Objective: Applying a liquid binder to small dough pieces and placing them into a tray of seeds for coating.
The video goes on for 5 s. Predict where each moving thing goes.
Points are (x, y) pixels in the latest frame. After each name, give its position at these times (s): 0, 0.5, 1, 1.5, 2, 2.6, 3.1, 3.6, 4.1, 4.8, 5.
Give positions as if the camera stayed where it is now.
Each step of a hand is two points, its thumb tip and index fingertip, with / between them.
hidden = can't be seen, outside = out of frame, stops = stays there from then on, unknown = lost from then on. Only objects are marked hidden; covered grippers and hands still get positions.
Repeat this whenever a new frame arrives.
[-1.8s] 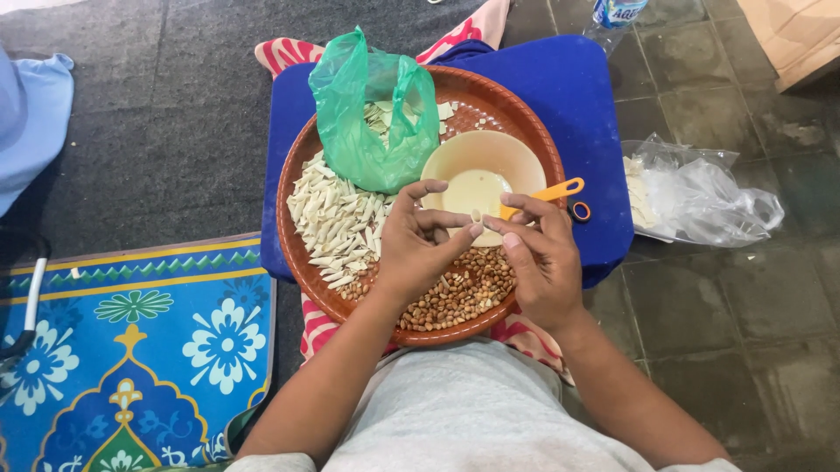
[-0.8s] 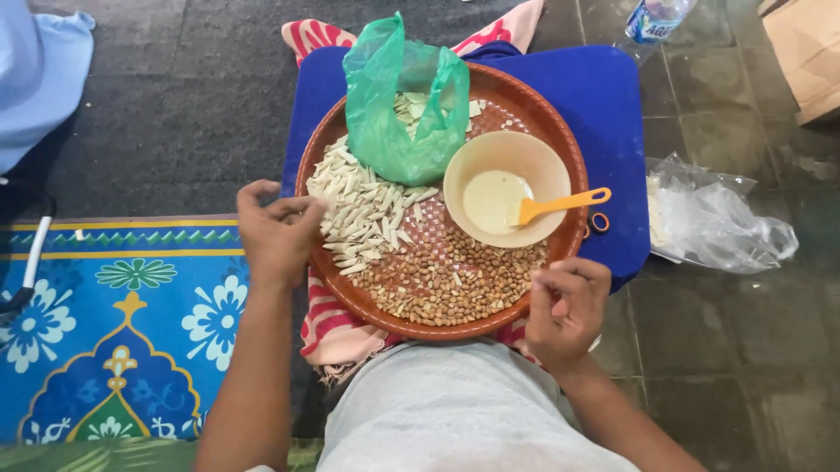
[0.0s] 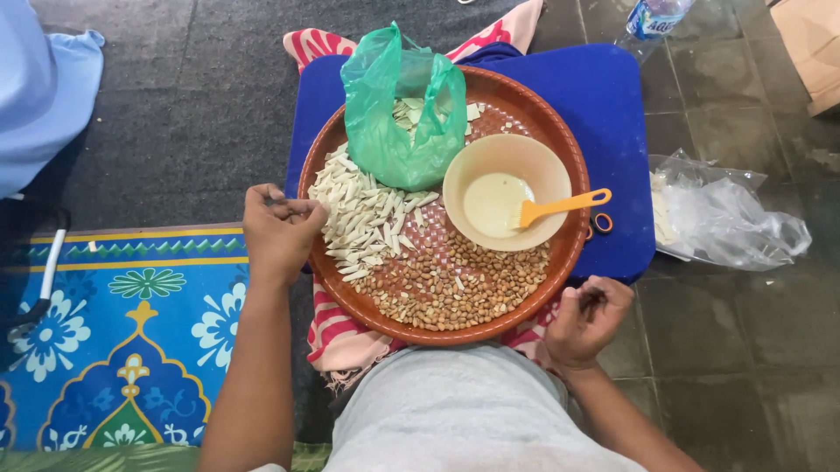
small rolled dough piece: (320, 203) (323, 173) (342, 150) hidden hidden hidden hidden hidden hidden hidden hidden
left hand: (320, 212)/(279, 197) (320, 187)/(306, 163) (334, 161)/(329, 143) (337, 169)/(334, 151) (331, 165)/(331, 150) (406, 130)/(422, 129) (402, 124)/(403, 126) (398, 125)/(396, 129) (399, 125)/(399, 130) (409, 118)/(406, 123) (403, 118)/(403, 124)
right hand: (569, 287)/(590, 282) (537, 287)/(565, 281) (530, 284)/(564, 281) (532, 288)/(559, 279) (533, 290)/(554, 291) (535, 290)/(555, 290) (542, 295)/(558, 282) (540, 296)/(560, 280) (541, 299)/(564, 275) (539, 301)/(559, 283) (539, 301)/(560, 281)

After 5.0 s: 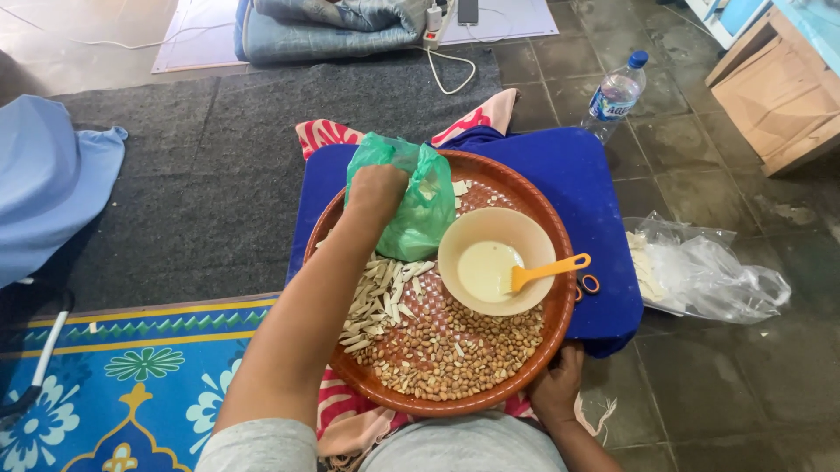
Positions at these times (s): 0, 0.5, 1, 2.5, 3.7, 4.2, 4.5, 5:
small pale dough square: hidden hidden (413, 180) (407, 327) (398, 335) (409, 335) (403, 316) (409, 317)
left hand: (390, 186)/(390, 191) (388, 181)/(393, 174) (405, 182)/(407, 175) (413, 334)/(418, 337) (397, 332)/(403, 342) (405, 334)/(411, 336) (397, 324)/(413, 332) (397, 321)/(400, 317)
right hand: (531, 354)/(550, 332) (531, 355)/(549, 334) (527, 359)/(545, 339) (443, 377)/(438, 364) (456, 362)/(461, 352) (451, 365)/(460, 362) (442, 348)/(439, 342) (447, 342)/(443, 332)

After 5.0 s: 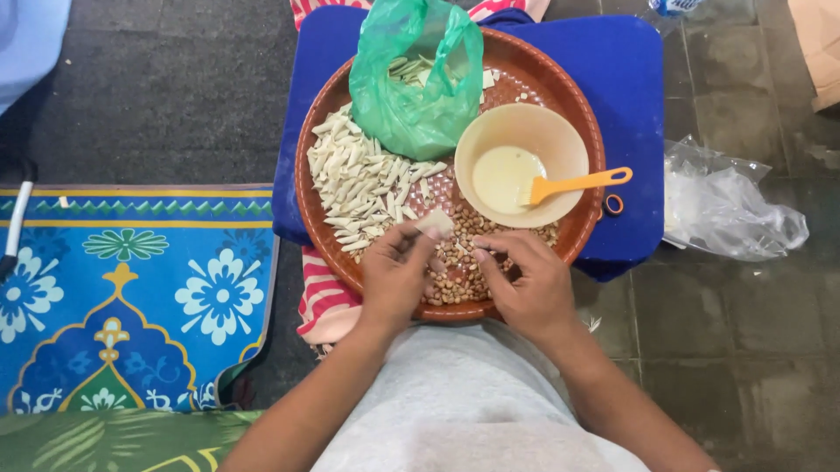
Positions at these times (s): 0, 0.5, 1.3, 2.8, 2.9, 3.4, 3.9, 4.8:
orange pastry brush: (572, 185) (572, 185) (572, 185) (572, 185) (572, 185) (572, 185) (559, 182) (601, 186)
small pale dough square: (436, 223) (396, 217) (403, 222) (460, 238) (461, 239) (449, 214) (455, 189) (497, 168)
left hand: (424, 225)/(425, 221) (389, 226)/(390, 222) (400, 235)/(399, 229) (454, 252)/(456, 242) (453, 250)/(455, 241) (440, 217)/(447, 213) (452, 193)/(456, 192) (494, 171)/(489, 175)
right hand: (478, 252)/(475, 241) (447, 269)/(442, 262) (446, 277)/(448, 268) (468, 248)/(480, 230) (471, 247)/(486, 226) (617, 181)/(667, 168) (576, 178)/(569, 173) (655, 203)/(634, 186)

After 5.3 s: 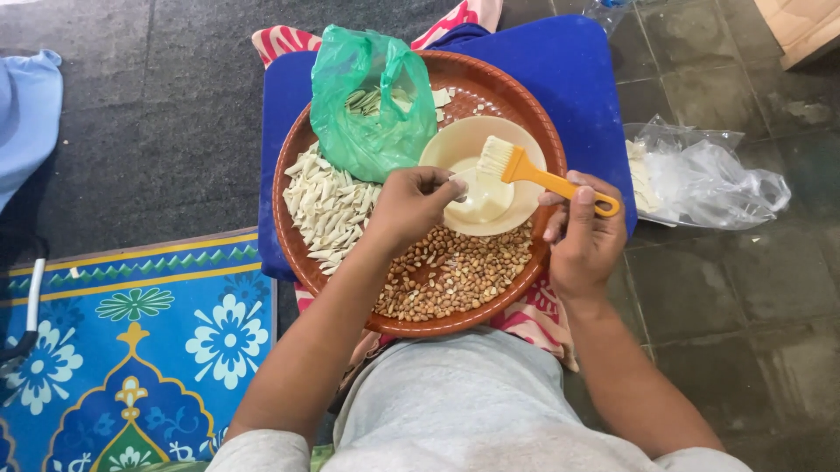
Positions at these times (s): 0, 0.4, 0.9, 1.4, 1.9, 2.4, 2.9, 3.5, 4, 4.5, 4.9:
orange pastry brush: (546, 180) (541, 186) (528, 187) (532, 185) (547, 188) (540, 185) (533, 190) (535, 190) stops
small pale dough square: (461, 182) (457, 178) (464, 179) (469, 180) (466, 170) (467, 160) (464, 164) (462, 161) (483, 180) stops
left hand: (458, 185)/(455, 188) (453, 182)/(451, 189) (464, 182)/(461, 190) (469, 182)/(466, 189) (460, 178)/(457, 181) (455, 168)/(456, 164) (454, 170)/(455, 165) (453, 166)/(454, 170) (477, 186)/(476, 188) (477, 193)/(476, 194) (470, 199)/(469, 196)
right hand: (588, 189)/(570, 176) (586, 196)/(570, 184) (572, 199)/(556, 185) (578, 202)/(565, 187) (589, 211)/(576, 194) (577, 197)/(565, 185) (552, 197)/(541, 189) (544, 187)/(544, 184) (517, 198)/(524, 174) (481, 208)/(488, 189) (486, 201)/(490, 194)

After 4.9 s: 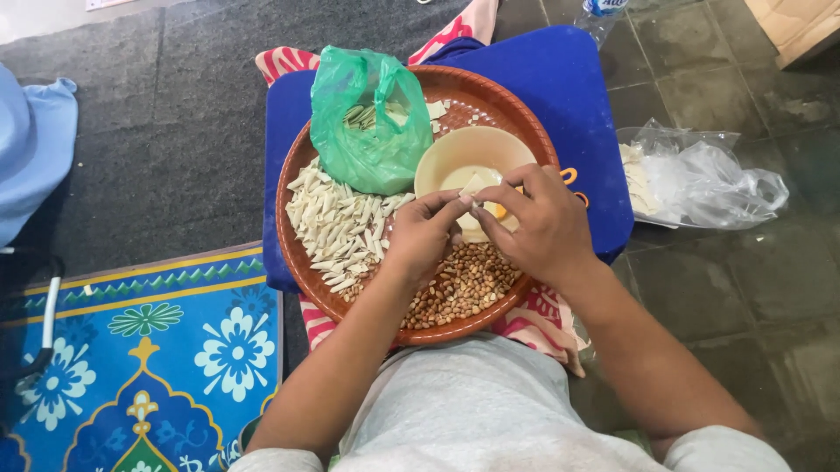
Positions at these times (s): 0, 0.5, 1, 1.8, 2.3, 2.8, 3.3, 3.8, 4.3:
small pale dough square: (472, 190) (475, 195) (474, 202) (476, 203) (473, 202) (468, 206) (468, 214) (466, 224) (461, 231)
left hand: (464, 203)/(464, 200) (470, 209)/(468, 203) (468, 205)/(468, 204) (471, 214)/(472, 204) (474, 211)/(470, 200) (460, 210)/(463, 208) (465, 220)/(466, 217) (458, 218)/(458, 217) (447, 239)/(453, 226)
right hand: (477, 204)/(481, 197) (484, 199)/(485, 195) (482, 203)/(483, 197) (485, 207)/(491, 202) (483, 207)/(477, 202) (480, 212)/(482, 204) (480, 221)/(485, 218) (477, 226)/(479, 223) (471, 216)/(472, 211)

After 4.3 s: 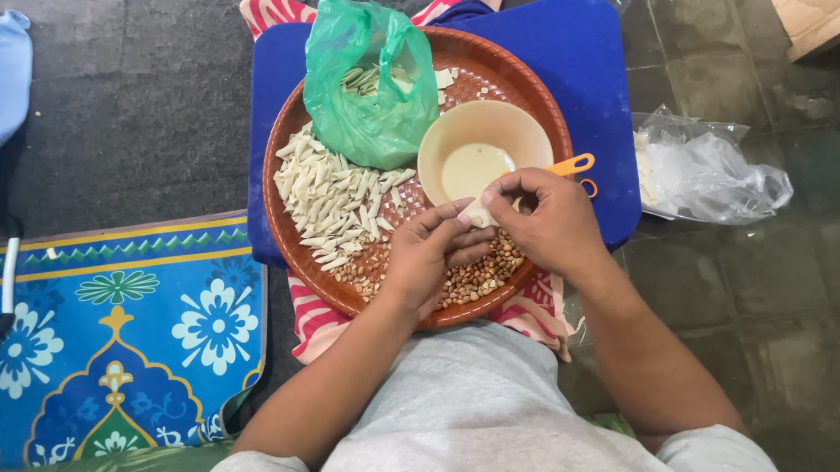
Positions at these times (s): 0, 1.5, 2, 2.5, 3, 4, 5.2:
small pale dough square: (478, 212) (471, 217) (472, 220) (468, 221) (465, 226) (466, 223) (470, 235)
left hand: (463, 220)/(468, 207) (457, 233)/(456, 208) (463, 242)/(459, 210) (465, 245)/(455, 214) (468, 245)/(460, 217) (450, 249)/(444, 207) (467, 256)/(443, 211)
right hand: (491, 197)/(492, 192) (479, 232)/(478, 225) (478, 229)/(475, 226) (479, 230)/(476, 225) (476, 231)/(479, 224) (471, 234)/(475, 220) (479, 246)/(486, 235)

